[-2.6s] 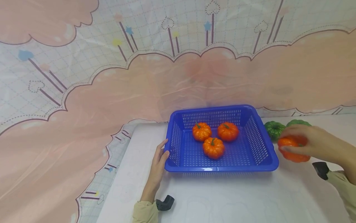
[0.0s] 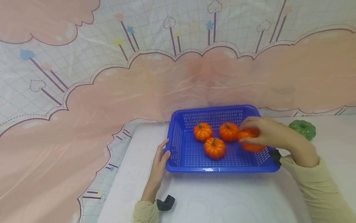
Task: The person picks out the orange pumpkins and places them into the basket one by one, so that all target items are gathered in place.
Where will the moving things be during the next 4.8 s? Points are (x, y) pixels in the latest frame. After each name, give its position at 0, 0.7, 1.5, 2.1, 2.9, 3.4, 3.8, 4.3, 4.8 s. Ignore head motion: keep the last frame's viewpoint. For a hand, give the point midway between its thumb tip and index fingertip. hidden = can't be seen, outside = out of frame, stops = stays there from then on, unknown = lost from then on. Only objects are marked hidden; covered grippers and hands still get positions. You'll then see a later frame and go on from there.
large orange pumpkin: (253, 139) (245, 140) (242, 143) (243, 144) (244, 147) (244, 148) (242, 146) stops
right hand: (235, 139) (228, 139) (226, 142) stops

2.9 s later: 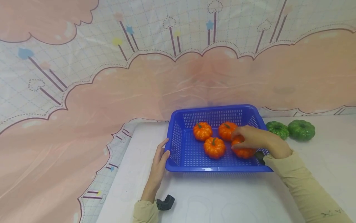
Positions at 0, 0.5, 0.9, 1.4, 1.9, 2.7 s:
left hand: (165, 144) (165, 144) (165, 144) (165, 144) (165, 144) (159, 137)
right hand: (227, 144) (227, 144) (226, 144) (226, 143) (225, 143) (225, 137)

